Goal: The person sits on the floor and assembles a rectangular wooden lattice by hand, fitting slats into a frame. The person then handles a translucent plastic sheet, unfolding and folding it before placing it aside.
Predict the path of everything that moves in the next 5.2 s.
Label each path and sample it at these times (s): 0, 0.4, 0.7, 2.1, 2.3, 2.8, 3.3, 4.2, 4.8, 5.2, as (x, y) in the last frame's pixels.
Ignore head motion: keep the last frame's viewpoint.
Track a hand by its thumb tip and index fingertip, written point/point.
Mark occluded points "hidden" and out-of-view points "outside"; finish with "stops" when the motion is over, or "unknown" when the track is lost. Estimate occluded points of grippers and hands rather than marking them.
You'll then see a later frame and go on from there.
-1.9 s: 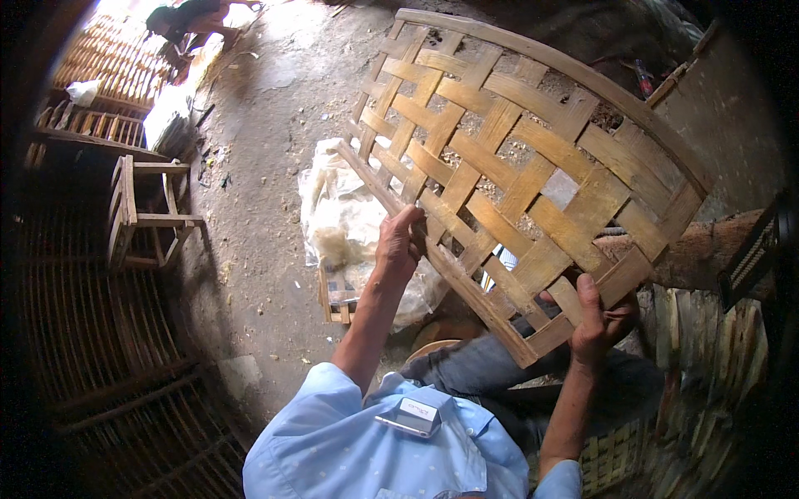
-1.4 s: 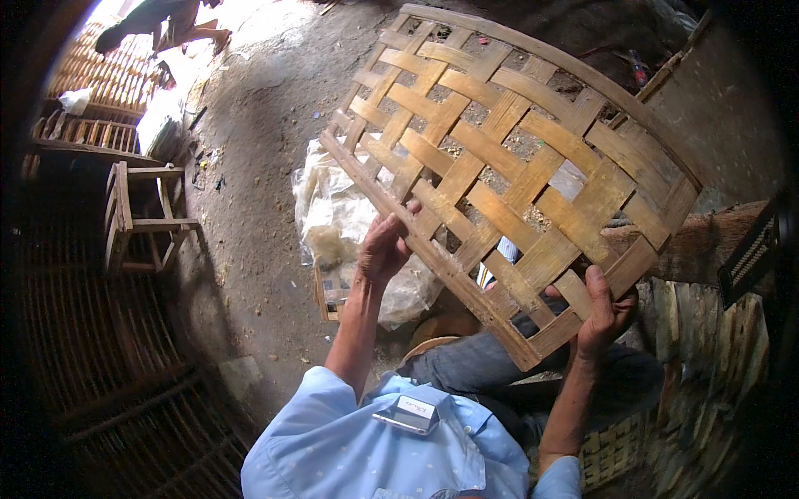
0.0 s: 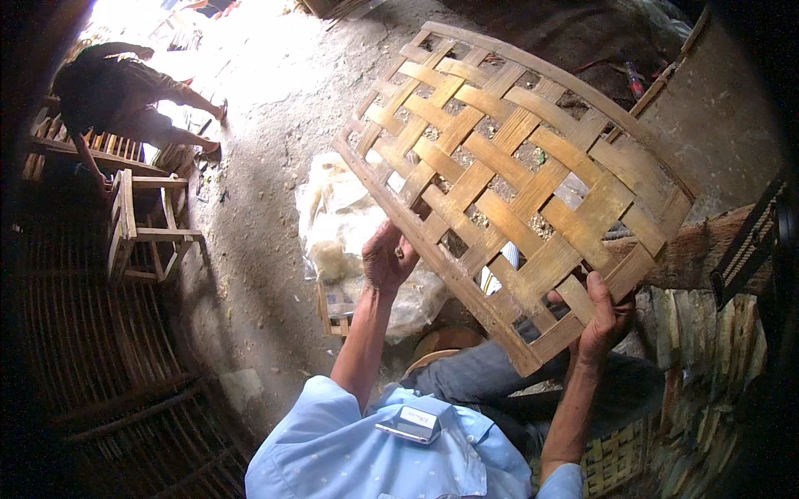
woven bamboo lattice panel: (509, 181) (485, 180) (500, 175) (520, 174) (521, 170) (501, 171) (474, 161) (495, 136) (507, 141) (448, 187)
left hand: (370, 226)/(396, 206) (364, 242)/(394, 221) (370, 226)/(400, 206) (461, 252)/(459, 243) (462, 250)/(464, 247) (396, 208)/(398, 204) (343, 198)/(354, 191) (310, 192)/(310, 181) (291, 207)/(282, 194) (374, 160)/(301, 113)
right hand: (596, 274)/(590, 262) (599, 267)/(592, 260) (592, 273)/(588, 259) (589, 276)/(588, 260) (591, 275)/(590, 259) (591, 275)/(592, 260) (610, 251)/(598, 232) (556, 229)/(558, 206) (527, 257)/(530, 234) (520, 273)/(519, 256)

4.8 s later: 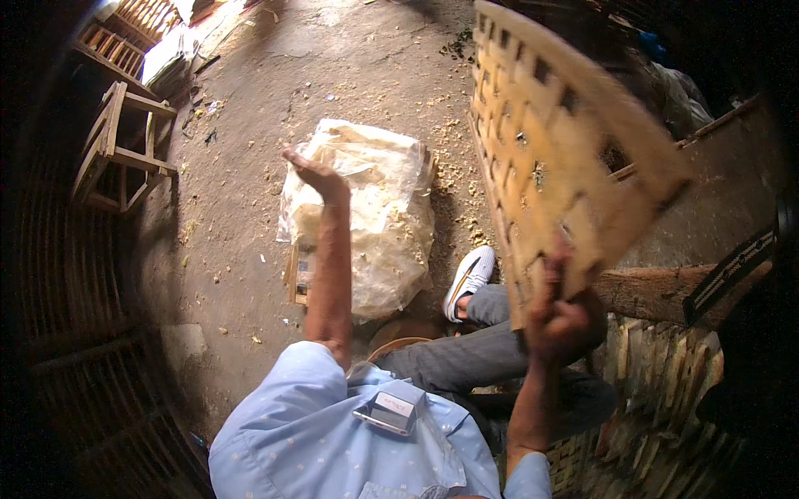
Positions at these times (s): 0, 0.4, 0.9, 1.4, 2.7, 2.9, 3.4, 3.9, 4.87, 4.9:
woven bamboo lattice panel: (556, 160) (499, 181) (380, 88) (492, 163) (537, 194) (537, 191) (526, 189) (529, 191) (516, 191) (516, 190)
left hand: (300, 160)/(290, 145) (420, 136)/(371, 67) (288, 104)/(303, 103) (362, 176)/(382, 177) (476, 264)/(472, 260) (465, 259)/(470, 259) (444, 236)/(447, 237) (445, 239)/(449, 236) (429, 226)/(433, 233) (428, 224)/(432, 232)
right hand: (549, 259)/(551, 241) (547, 270)/(543, 257) (577, 229)/(627, 191) (553, 267)/(549, 239) (545, 278)/(540, 268) (554, 279)/(544, 267) (541, 288)/(534, 275) (554, 281)/(543, 268) (561, 289)/(547, 276) (562, 290)/(547, 276)

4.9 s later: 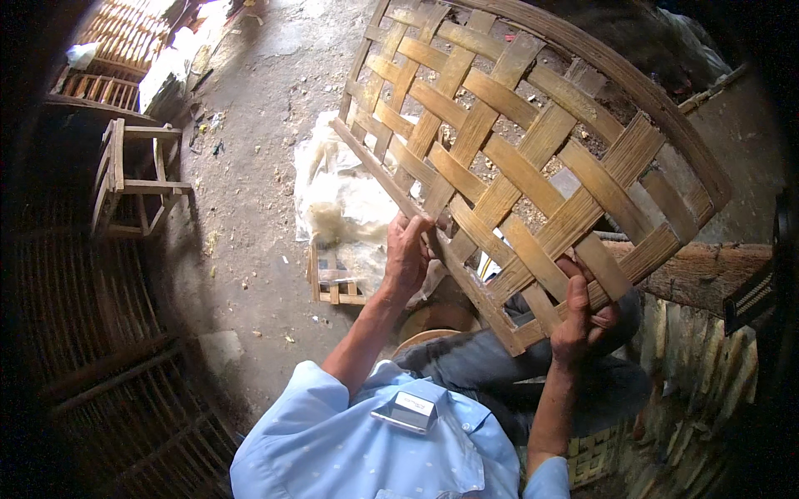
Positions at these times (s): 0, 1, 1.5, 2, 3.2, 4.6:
woven bamboo lattice panel: (518, 160) (507, 155) (492, 156) (507, 153) (488, 142) (497, 143)
left hand: (427, 210)/(434, 217) (372, 214)/(392, 190) (355, 212)/(375, 192) (359, 202)/(385, 178) (338, 163)/(346, 162) (290, 161)/(307, 141)
right hand: (581, 278)/(564, 259) (587, 267)/(579, 250) (587, 263)/(587, 244) (590, 271)/(593, 247) (569, 283)/(574, 260) (597, 268)/(606, 249)

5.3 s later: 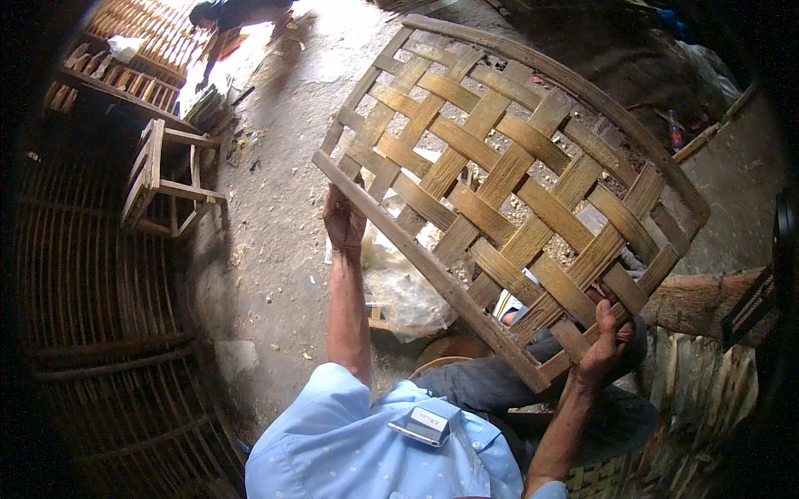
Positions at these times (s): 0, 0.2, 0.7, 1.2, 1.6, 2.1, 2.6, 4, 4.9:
woven bamboo lattice panel: (509, 187) (507, 183) (512, 184) (512, 189) (520, 187) (527, 187) (531, 182) (564, 194) (556, 198)
left hand: (329, 187)/(338, 172) (327, 189)/(341, 175) (333, 193)/(353, 176) (339, 191)/(361, 174) (362, 203)/(374, 182) (383, 219)/(409, 202) (391, 219)/(421, 205) (460, 266)/(489, 255) (457, 277)/(484, 259)

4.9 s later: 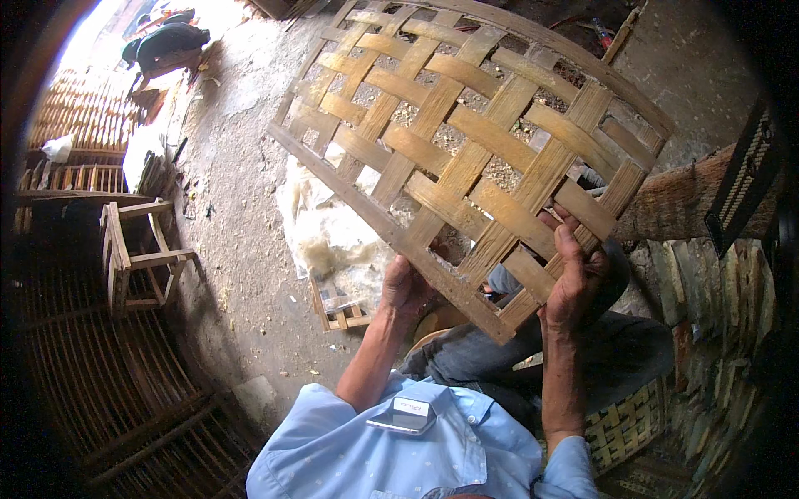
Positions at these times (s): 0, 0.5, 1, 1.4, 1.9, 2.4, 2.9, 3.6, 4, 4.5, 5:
woven bamboo lattice panel: (468, 140) (474, 142) (496, 137) (500, 139) (505, 143) (493, 147) (496, 142) (512, 133) (521, 133) (509, 131) (519, 129)
left hand: (396, 255)/(424, 227) (397, 250)/(425, 226) (444, 236)/(447, 228) (446, 235)/(449, 227) (461, 240)/(458, 230) (426, 259)/(444, 226) (448, 255)/(459, 238) (488, 267)/(467, 238) (484, 273)/(485, 253) (471, 262)/(477, 245) (478, 265)/(484, 246)
right hand: (565, 229)/(562, 206) (563, 229)/(559, 207) (555, 240)/(553, 214) (549, 237)/(536, 220) (536, 241)/(527, 225) (557, 230)/(551, 209) (559, 232)/(557, 208) (539, 241)/(528, 226) (527, 244)/(524, 222) (523, 240)/(515, 222) (527, 249)/(520, 226)

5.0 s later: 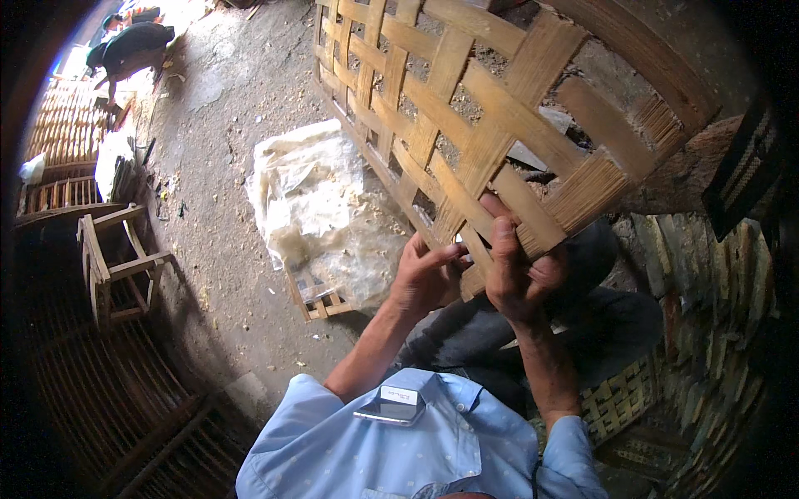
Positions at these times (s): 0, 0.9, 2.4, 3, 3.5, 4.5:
woven bamboo lattice panel: (489, 100) (457, 105) (235, 106) (409, 127) (452, 133) (433, 140)
left hand: (453, 247)/(459, 226) (412, 241)/(420, 228) (169, 177)/(183, 168) (293, 178)/(314, 162) (420, 230)/(414, 214) (376, 220)/(376, 219)
right hand: (504, 229)/(495, 204) (529, 217)/(520, 193) (554, 153)/(583, 92) (497, 207)/(501, 183) (504, 216)/(501, 197) (504, 226)/(503, 200)

